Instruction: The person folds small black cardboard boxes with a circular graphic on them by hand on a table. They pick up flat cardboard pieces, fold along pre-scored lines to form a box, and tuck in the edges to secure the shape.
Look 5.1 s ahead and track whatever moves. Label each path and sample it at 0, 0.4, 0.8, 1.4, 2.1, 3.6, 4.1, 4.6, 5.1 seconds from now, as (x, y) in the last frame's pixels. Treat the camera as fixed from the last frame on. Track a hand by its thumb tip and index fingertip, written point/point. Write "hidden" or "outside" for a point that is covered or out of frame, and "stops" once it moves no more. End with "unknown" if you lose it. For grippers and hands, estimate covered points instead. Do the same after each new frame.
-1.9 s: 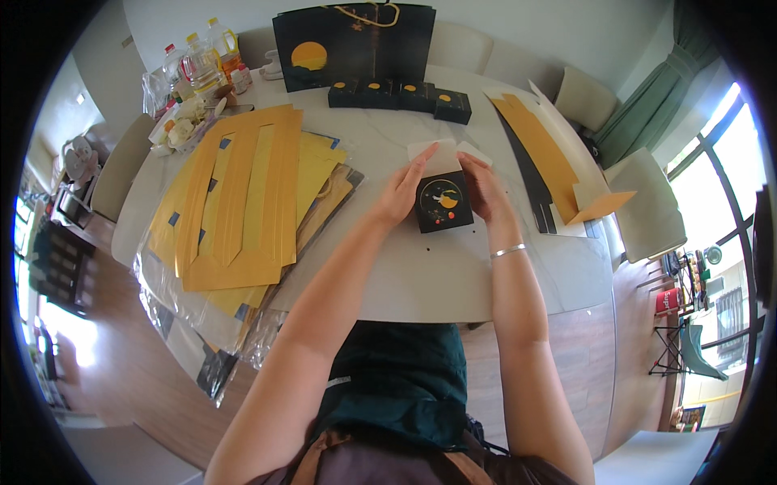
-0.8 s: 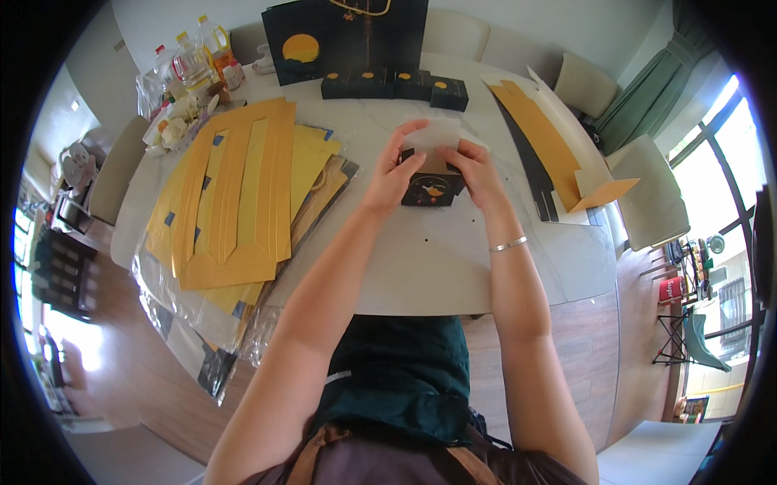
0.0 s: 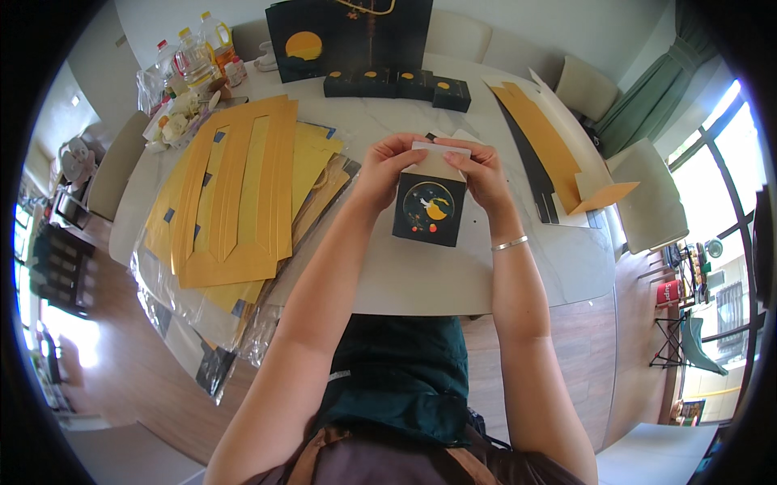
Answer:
black cardboard box with circular graphic: (429, 204) (422, 205) (441, 160) (439, 163) (435, 163) (431, 159) stops
left hand: (422, 152)/(426, 144) (416, 156)/(418, 150) (455, 192)/(424, 130) (440, 186)/(422, 141) (439, 187)/(419, 136) (441, 183)/(414, 129) (443, 179)/(412, 121) (439, 179)/(418, 119) (440, 180)/(420, 119)
right hand: (448, 155)/(438, 145) (447, 161)/(434, 153) (470, 133)/(472, 120) (453, 138)/(443, 125) (442, 150)/(435, 130) (460, 138)/(429, 131) (467, 131)/(440, 121) (440, 142)/(433, 127) (453, 135)/(438, 123)

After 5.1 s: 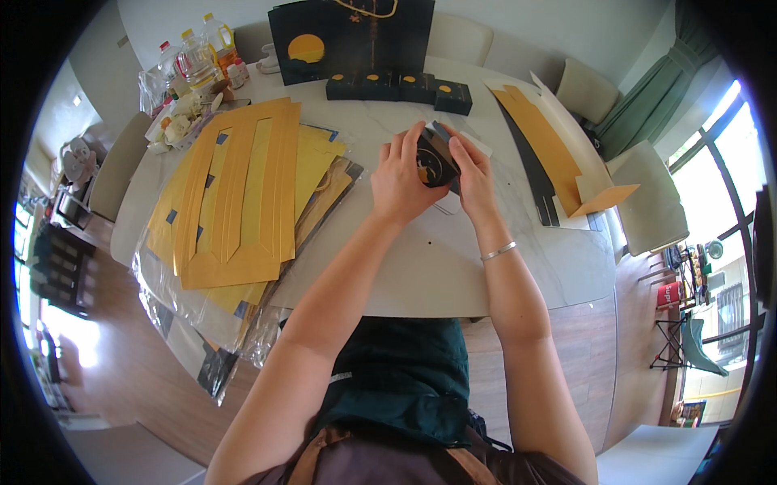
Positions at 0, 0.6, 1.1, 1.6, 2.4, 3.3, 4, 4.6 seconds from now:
black cardboard box with circular graphic: (436, 159) (429, 159) (419, 154) (414, 159) (418, 144) (418, 157) (363, 65) (337, 64)
left hand: (441, 183)/(421, 123) (440, 182)/(423, 123) (435, 166)/(407, 125) (431, 162)/(409, 130) (400, 136)/(390, 138) (412, 143)/(388, 118) (357, 72)/(346, 66) (324, 95)/(307, 82)
right hand: (454, 138)/(439, 126) (440, 145)/(428, 131) (427, 156)/(427, 130) (419, 168)/(424, 133) (422, 185)/(442, 122) (416, 192)/(438, 129) (366, 94)/(388, 55) (350, 83)/(357, 55)

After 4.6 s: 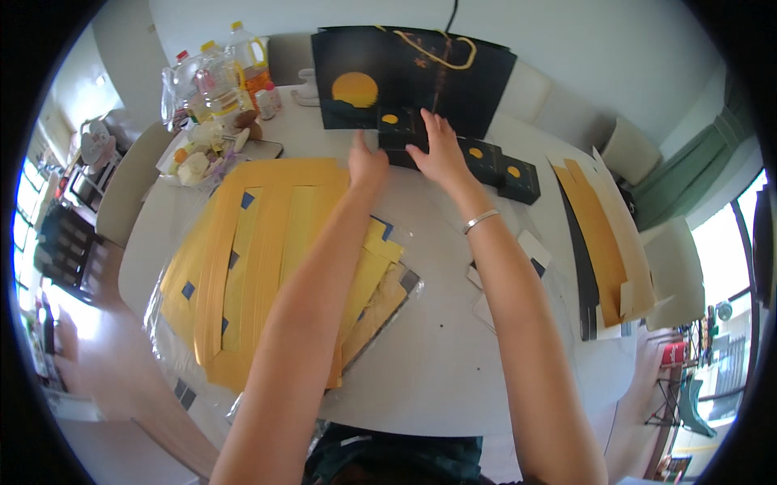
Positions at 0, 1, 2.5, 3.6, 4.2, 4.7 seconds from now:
black cardboard box blank with white flaps: (500, 274) (493, 272) (493, 257) (513, 233) (503, 246) (489, 258)
left hand: (373, 148)/(354, 128) (472, 264)/(460, 248) (463, 241)/(467, 245) (477, 250)/(472, 233) (465, 236)/(464, 228) (477, 248)/(472, 229)
right hand: (407, 144)/(419, 108) (505, 266)/(519, 272) (524, 249)/(518, 245) (530, 250)/(529, 254) (532, 245)/(535, 243) (535, 250)/(526, 247)

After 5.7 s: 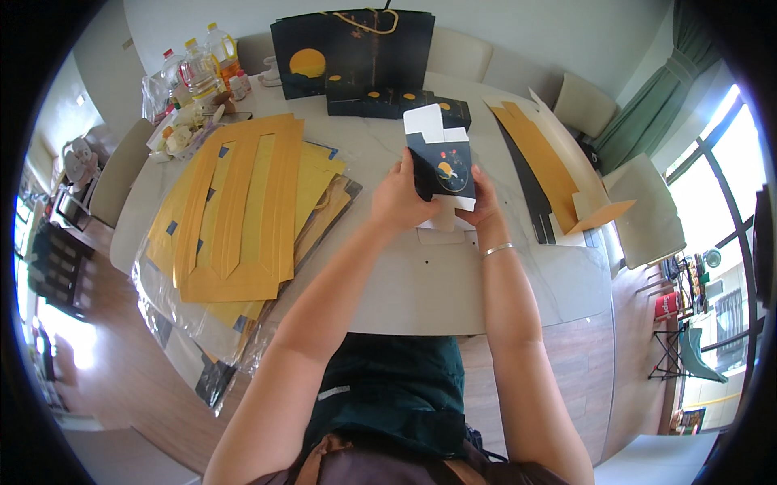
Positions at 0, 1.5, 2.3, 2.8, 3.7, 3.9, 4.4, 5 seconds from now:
black cardboard box blank with white flaps: (441, 166) (428, 189) (435, 176) (442, 177) (440, 163) (440, 166) (437, 163) (441, 170)
left hand: (434, 204)/(400, 146) (443, 199)/(420, 155) (442, 216)/(427, 132) (438, 220)/(426, 133) (454, 190)/(423, 157) (435, 162)/(429, 159) (433, 156)/(429, 154) (423, 156)/(430, 169)
right hand: (474, 164)/(443, 157) (441, 155)/(419, 173) (450, 165)/(448, 159) (463, 181)/(463, 158) (448, 151)/(441, 159) (469, 141)/(445, 151) (473, 135)/(444, 145) (458, 149)/(456, 150)

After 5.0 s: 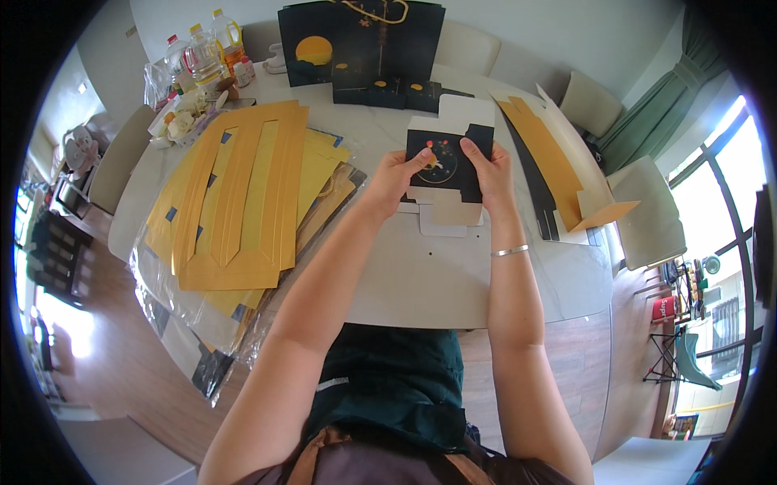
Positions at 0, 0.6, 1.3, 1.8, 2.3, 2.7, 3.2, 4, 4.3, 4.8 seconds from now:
black cardboard box blank with white flaps: (447, 161) (446, 150) (444, 158) (445, 165) (445, 168) (448, 182) (448, 190) (443, 221) (438, 217) (442, 151)
left hand: (429, 147)/(436, 160) (430, 148)/(425, 123) (445, 162)/(433, 131) (443, 165)/(437, 145) (448, 172)/(441, 126) (456, 176)/(446, 131) (452, 171)/(444, 153) (435, 157)/(439, 146) (429, 155)/(432, 144) (447, 188)/(420, 116)
right hand: (465, 140)/(462, 142) (442, 147)/(451, 134) (449, 149)/(449, 141) (490, 126)/(452, 129) (474, 133)/(452, 137) (470, 151)/(465, 157) (470, 148)/(464, 148) (460, 161)/(449, 151) (461, 160)/(451, 154) (474, 133)/(479, 118)

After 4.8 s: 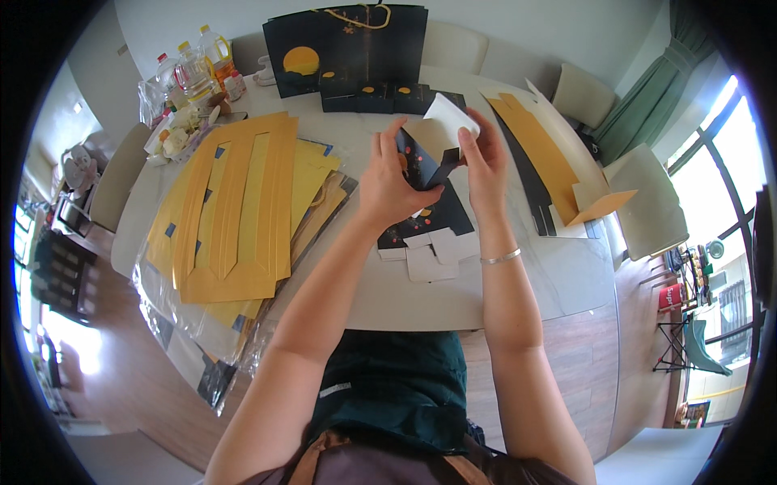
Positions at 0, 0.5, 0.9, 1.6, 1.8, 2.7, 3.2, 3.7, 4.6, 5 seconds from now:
black cardboard box blank with white flaps: (431, 153) (432, 160) (425, 160) (414, 156) (416, 154) (422, 150) (414, 150) (406, 149) (392, 132) (425, 161)
stack of flat black box blanks: (425, 222) (425, 222) (425, 222) (425, 222) (425, 222) (425, 222) (425, 222) (425, 222) (441, 200) (442, 198)
left hand: (439, 189)/(407, 120) (433, 191)/(414, 136) (432, 185)/(409, 138) (432, 178)/(394, 125) (432, 176)/(401, 116) (430, 175)/(407, 120) (426, 174)/(398, 116) (409, 165)/(409, 125) (398, 156)/(373, 107) (410, 182)/(443, 152)
right hand: (462, 133)/(466, 117) (444, 141)/(439, 139) (437, 143)/(433, 128) (412, 170)/(419, 134) (436, 144)/(424, 126) (442, 142)/(439, 122) (429, 147)/(428, 125) (411, 163)/(414, 125) (396, 223)/(393, 184) (463, 144)/(451, 128)

